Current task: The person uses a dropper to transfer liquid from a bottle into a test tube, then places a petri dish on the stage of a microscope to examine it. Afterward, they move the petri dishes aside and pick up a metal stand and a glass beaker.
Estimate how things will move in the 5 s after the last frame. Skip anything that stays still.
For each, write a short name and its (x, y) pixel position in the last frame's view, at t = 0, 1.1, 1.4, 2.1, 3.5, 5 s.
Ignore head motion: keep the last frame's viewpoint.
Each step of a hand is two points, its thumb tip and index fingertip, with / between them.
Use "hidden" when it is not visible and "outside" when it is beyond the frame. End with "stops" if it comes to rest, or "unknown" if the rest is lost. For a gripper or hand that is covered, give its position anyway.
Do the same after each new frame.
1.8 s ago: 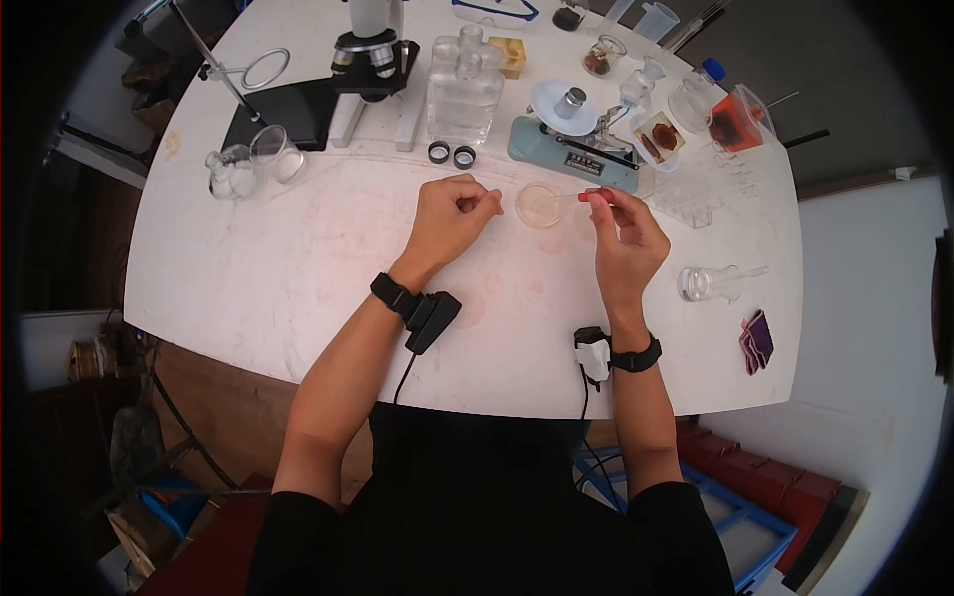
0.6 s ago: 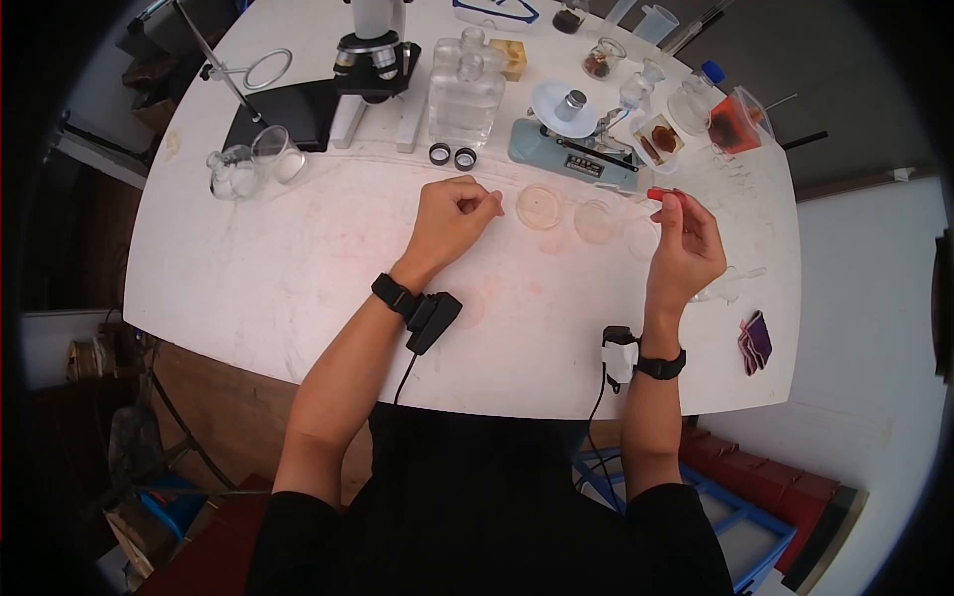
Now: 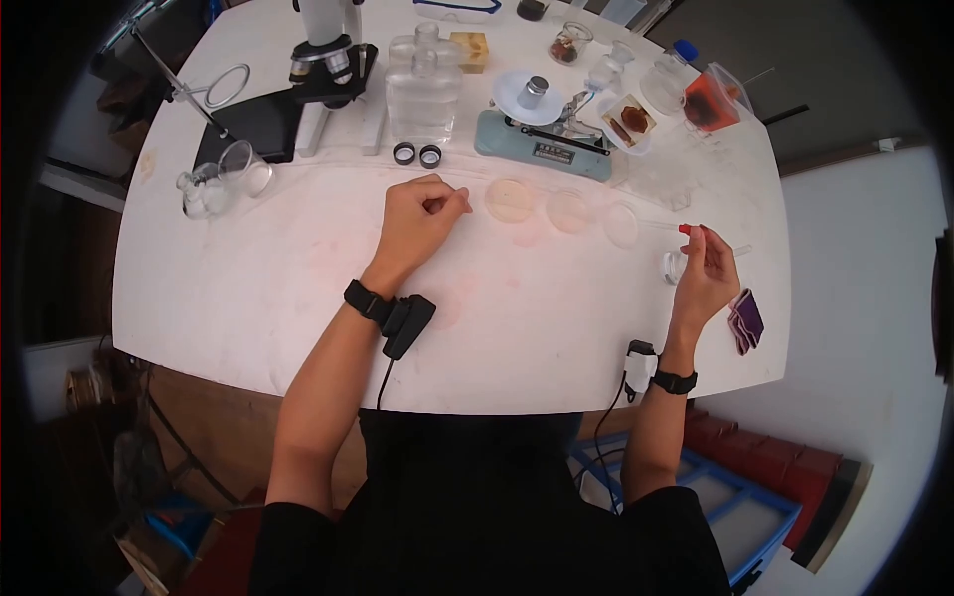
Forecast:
dropper with red bulb: (675, 226) (680, 230) (729, 243) (713, 242) (709, 273) (706, 267)
black and white microscope: (331, 67) (331, 67) (331, 67) (331, 67) (331, 67) (302, 70)
right hand: (696, 230)/(699, 228) (700, 233)/(703, 230) (751, 251)/(754, 248) (733, 251)/(738, 248) (732, 282)/(743, 275) (723, 346)/(722, 339)

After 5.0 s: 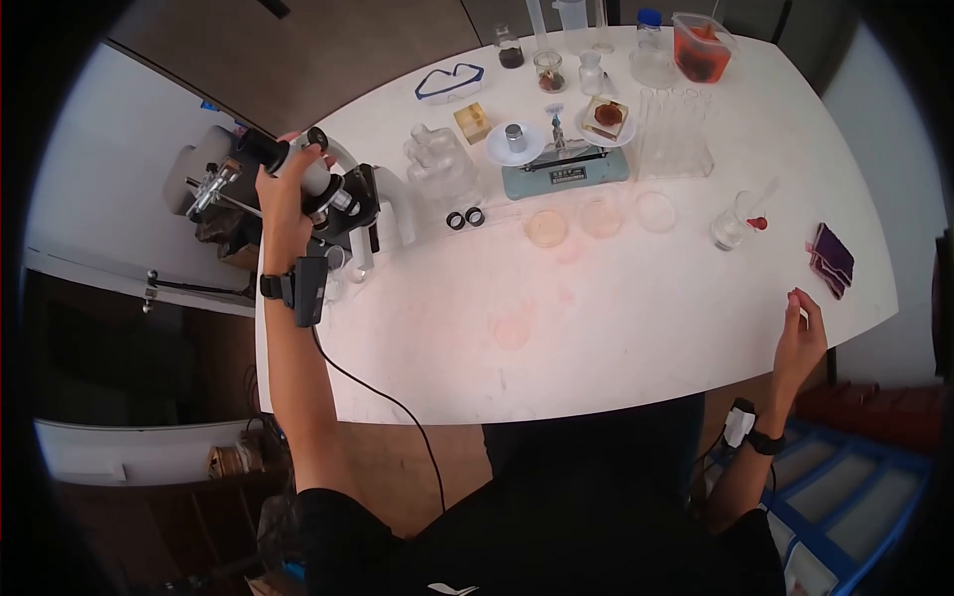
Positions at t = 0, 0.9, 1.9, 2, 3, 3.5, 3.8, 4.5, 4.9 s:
black and white microscope: (340, 197) (542, 292) (586, 281) (583, 281) (591, 285) stops
clear petri dish: (602, 219) (602, 219) (602, 219) (602, 219) (602, 219) (602, 219) (602, 219) (682, 263) (686, 343)
left hand: (316, 149)/(303, 137) (571, 269)/(524, 213) (614, 294)/(570, 209) (590, 302)/(560, 206) (536, 269)/(562, 201) (547, 267)/(569, 206) (539, 260)/(562, 192) (535, 264)/(557, 193) (540, 265)/(564, 186)
right hand: (797, 299)/(797, 292) (737, 274)/(737, 263) (631, 235)/(627, 190) (620, 236)/(614, 184) (609, 236)/(592, 182) (603, 234)/(587, 178) (606, 235)/(588, 175) (679, 289)/(670, 199) (667, 352)/(685, 249)

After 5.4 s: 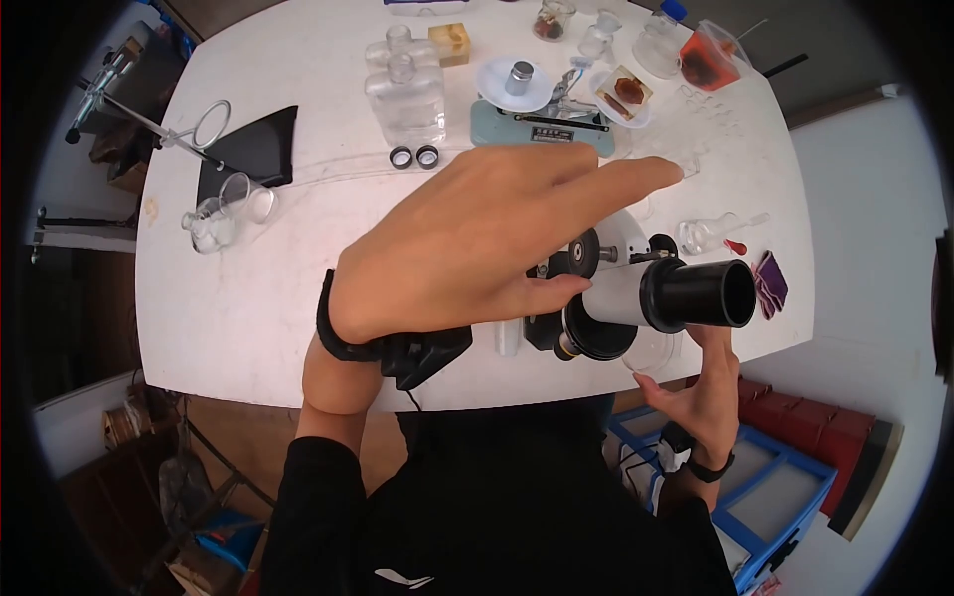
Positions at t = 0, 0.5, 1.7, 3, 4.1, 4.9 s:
clear petri dish: (650, 349) (640, 347) (618, 359) hidden hidden hidden
left hand: (558, 282)/(664, 174) (564, 268)/(660, 133) (571, 281)/(673, 157) (578, 268)/(629, 181) (594, 280)/(629, 202) (572, 275)/(587, 215)
right hand: (647, 376)/(684, 297) (635, 373)/(668, 301) (604, 359)/(628, 291) (575, 338)/(598, 288) (605, 340)/(585, 238) (651, 297)/(653, 218)

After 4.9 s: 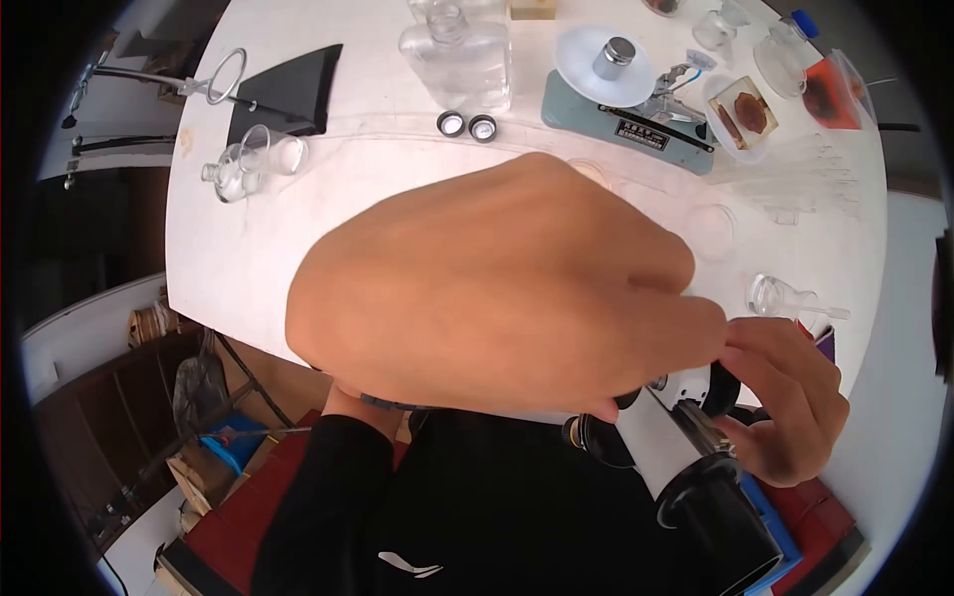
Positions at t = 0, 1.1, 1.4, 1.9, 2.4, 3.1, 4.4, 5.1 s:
left hand: (596, 411)/(649, 338) (625, 409)/(661, 353) (579, 402)/(631, 342) (647, 395)/(694, 363) (579, 400)/(623, 341) (604, 403)/(638, 351) (609, 400)/(655, 343) (633, 413)/(676, 358)
right hand: (685, 430)/(732, 345) (682, 429)/(727, 352) (682, 434)/(726, 348) (683, 414)/(731, 358) (692, 411)/(734, 352) (684, 427)/(808, 358) (694, 430)/(787, 360) (664, 433)/(774, 373)

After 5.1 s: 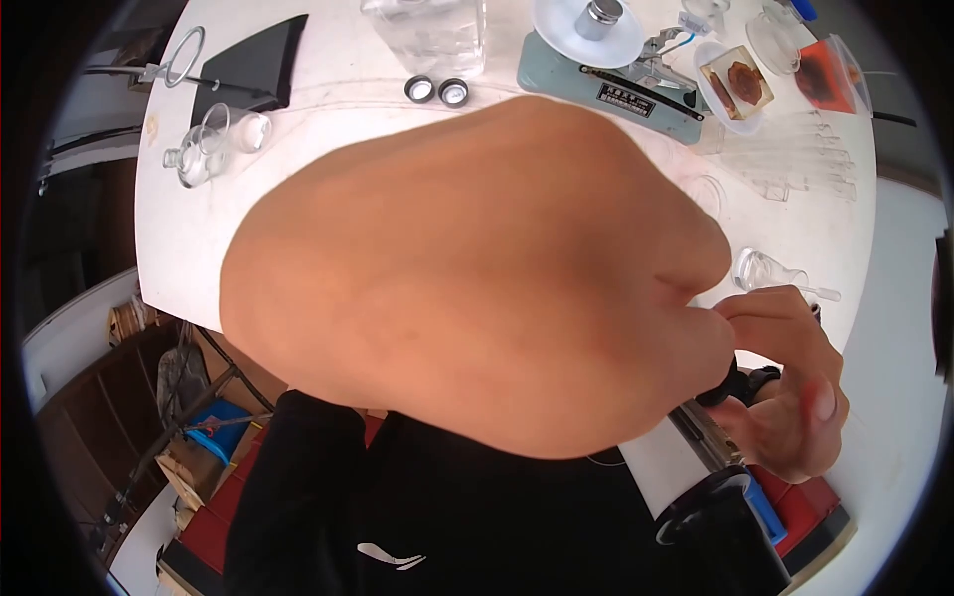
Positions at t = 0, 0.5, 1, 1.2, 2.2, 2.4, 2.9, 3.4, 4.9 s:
left hand: (624, 409)/(677, 348) (609, 404)/(670, 336) (617, 366)/(647, 329) (623, 371)/(652, 347) (575, 338)/(619, 319) (587, 325)/(624, 306) (641, 371)/(654, 358) (596, 303)/(621, 291) (625, 389)/(649, 362)
right hand: (657, 425)/(800, 376) (678, 419)/(763, 352) (696, 414)/(742, 306) (682, 420)/(737, 346) (695, 414)/(721, 325) (696, 418)/(713, 328) (715, 391)/(730, 373) (724, 376)/(734, 343) (714, 393)/(725, 399)

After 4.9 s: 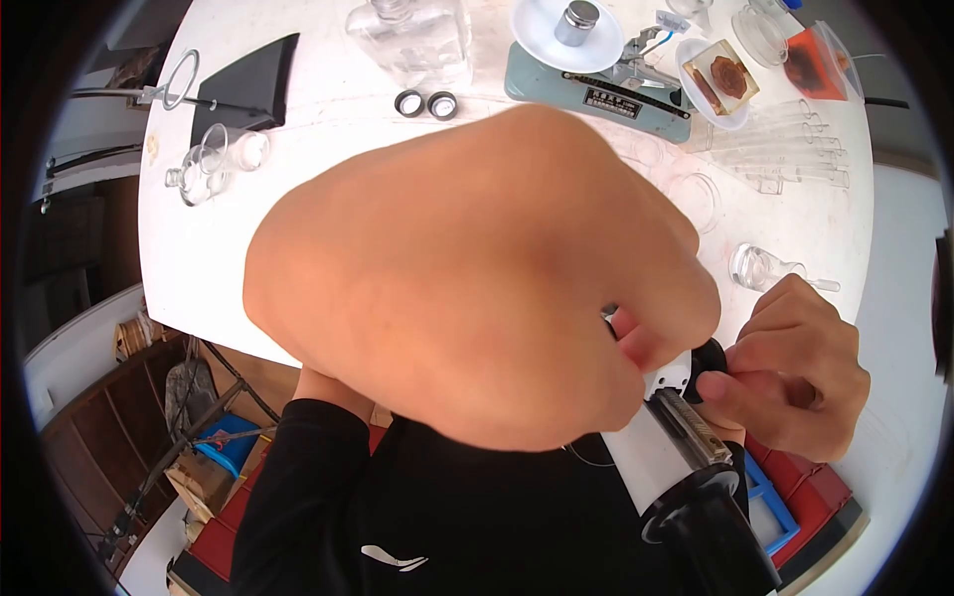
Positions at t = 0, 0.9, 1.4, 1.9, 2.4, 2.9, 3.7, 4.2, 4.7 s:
left hand: (605, 389)/(624, 360) (590, 372)/(609, 349) (555, 318)/(582, 305) (599, 369)/(627, 346) (628, 392)/(703, 312) (623, 339)/(719, 246) (634, 351)/(726, 280) (619, 363)/(739, 293) (632, 346)/(735, 293)
right hand: (706, 390)/(713, 396) (706, 402)/(713, 400) (708, 356)/(714, 330) (691, 413)/(710, 393) (685, 417)/(723, 358) (716, 361)/(739, 285) (703, 418)/(748, 212) (720, 341)/(677, 207) (722, 348)/(660, 247)

